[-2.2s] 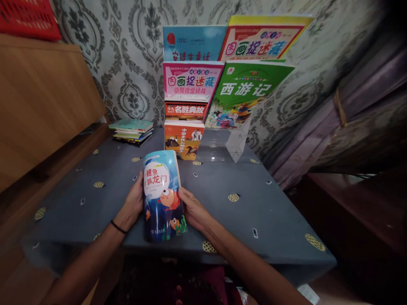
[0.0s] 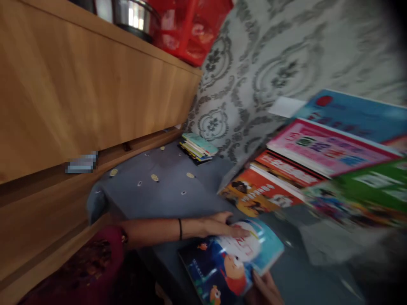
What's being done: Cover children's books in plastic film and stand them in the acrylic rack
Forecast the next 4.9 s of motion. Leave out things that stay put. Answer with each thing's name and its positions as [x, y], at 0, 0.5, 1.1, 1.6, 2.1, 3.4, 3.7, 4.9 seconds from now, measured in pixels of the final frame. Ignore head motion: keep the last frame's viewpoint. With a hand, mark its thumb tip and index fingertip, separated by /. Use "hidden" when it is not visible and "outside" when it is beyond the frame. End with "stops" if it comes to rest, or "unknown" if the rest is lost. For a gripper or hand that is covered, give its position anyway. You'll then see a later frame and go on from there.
blue children's book with carp cover: [230, 258] [225, 260] [231, 258] [224, 245] [229, 249] [214, 245] [213, 244] [218, 246]
left hand: [251, 238]/[237, 218] [255, 243]/[248, 230] [241, 221]/[237, 213] [229, 218]/[229, 208] [236, 243]/[244, 232] [221, 221]/[226, 217] [219, 219]/[223, 211] [214, 212]/[218, 208]
right hand: [248, 264]/[235, 241] [249, 263]/[235, 243] [263, 267]/[243, 242] [257, 260]/[240, 239] [259, 257]/[242, 238] [240, 241]/[240, 229] [241, 242]/[241, 230] [246, 238]/[243, 226]

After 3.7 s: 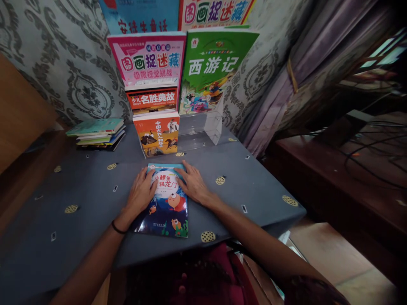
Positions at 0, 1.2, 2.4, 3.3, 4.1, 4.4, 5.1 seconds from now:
blue children's book with carp cover: [164, 199] [168, 196] [169, 196] [169, 196] [155, 191] [149, 183] [171, 193]
left hand: [155, 179]/[156, 170] [148, 179]/[151, 172] [140, 177]/[142, 164] [144, 184]/[142, 177] [142, 186]/[142, 169] [146, 195]/[149, 167] [168, 196]/[174, 189]
right hand: [177, 178]/[174, 169] [179, 172]/[174, 166] [166, 174]/[163, 169] [174, 171]/[169, 165] [171, 170]/[166, 161] [179, 157]/[166, 149] [181, 168]/[177, 156]

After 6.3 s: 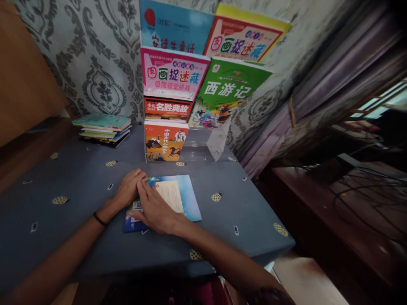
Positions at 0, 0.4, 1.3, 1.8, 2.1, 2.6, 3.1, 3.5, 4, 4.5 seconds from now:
blue children's book with carp cover: [164, 201] [161, 202] [164, 200] [165, 199] [164, 199] [164, 200] [163, 203] [163, 196] stops
left hand: [146, 180]/[146, 184] [146, 178]/[146, 183] [149, 179]/[147, 181] [175, 200]/[178, 188] [170, 209]/[173, 195] [140, 212]/[144, 193] [136, 232]/[144, 215] [130, 219]/[138, 217] [135, 218]/[135, 219] [130, 223]/[141, 216]
right hand: [131, 212]/[137, 182] [173, 194]/[175, 177] [185, 186]/[190, 166] [188, 186]/[189, 165] [187, 186]/[188, 165] [186, 186]/[185, 171] [149, 221]/[146, 216] [148, 219]/[142, 214] [146, 214]/[142, 207] [172, 193]/[170, 179]

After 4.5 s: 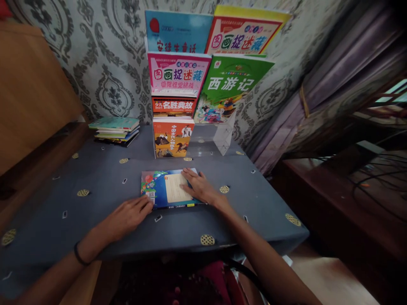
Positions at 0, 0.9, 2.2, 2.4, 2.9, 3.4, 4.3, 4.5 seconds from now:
left hand: [144, 212]/[154, 206] [158, 180]/[157, 179] [168, 179]/[172, 175] [168, 178]/[173, 175] [163, 179]/[173, 172] [167, 187]/[171, 177] [150, 191]/[155, 181] [148, 188]/[156, 178]
right hand: [181, 186]/[179, 173] [181, 187]/[179, 174] [203, 208]/[196, 202] [197, 213]/[189, 205] [175, 187]/[165, 180] [174, 181]/[166, 175] stops

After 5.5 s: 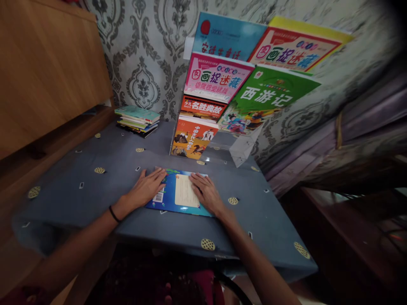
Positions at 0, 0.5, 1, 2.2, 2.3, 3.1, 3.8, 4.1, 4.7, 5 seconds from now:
blue children's book with carp cover: [179, 191] [182, 190] [185, 186] [203, 169] [206, 167] [226, 167] [220, 181] [224, 180] stops
left hand: [163, 183]/[167, 173] [181, 217]/[184, 199] [172, 200]/[184, 197] [186, 160]/[182, 161] [188, 155]/[184, 157] [209, 157]/[203, 160] [271, 81]/[286, 61] [268, 77]/[278, 64] stops
right hand: [193, 186]/[187, 177] [193, 186]/[187, 177] [202, 178]/[193, 182] [214, 180]/[210, 164] [220, 176]/[216, 157] [239, 176]/[231, 167] [247, 187]/[233, 181] stops

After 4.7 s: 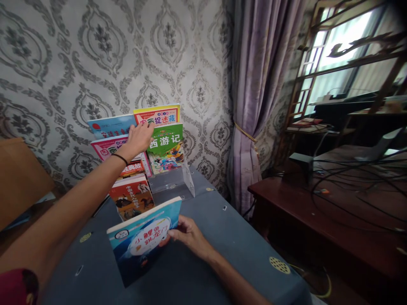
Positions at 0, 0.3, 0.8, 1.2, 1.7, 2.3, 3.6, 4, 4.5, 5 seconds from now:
blue children's book with carp cover: [145, 240] [145, 239] [145, 239] [146, 240] [147, 238] [146, 239] [148, 234] [156, 215] [155, 168] [168, 148]
left hand: [152, 138]/[153, 129] [152, 138]/[153, 130] [151, 140]/[155, 130] [149, 145]/[152, 140] [118, 253]/[130, 235] [127, 263]/[133, 254] [130, 255]/[135, 256] [135, 234]/[139, 232] [136, 184]/[130, 188] [150, 158]/[146, 151]
right hand: [167, 233]/[165, 232] [168, 233]/[165, 231] [167, 233]/[163, 231] [168, 233]/[166, 232] [166, 231]/[164, 229] [161, 236]/[158, 238] [164, 232]/[161, 232] [169, 216]/[166, 216] [171, 173]/[172, 174] [180, 154]/[179, 154]

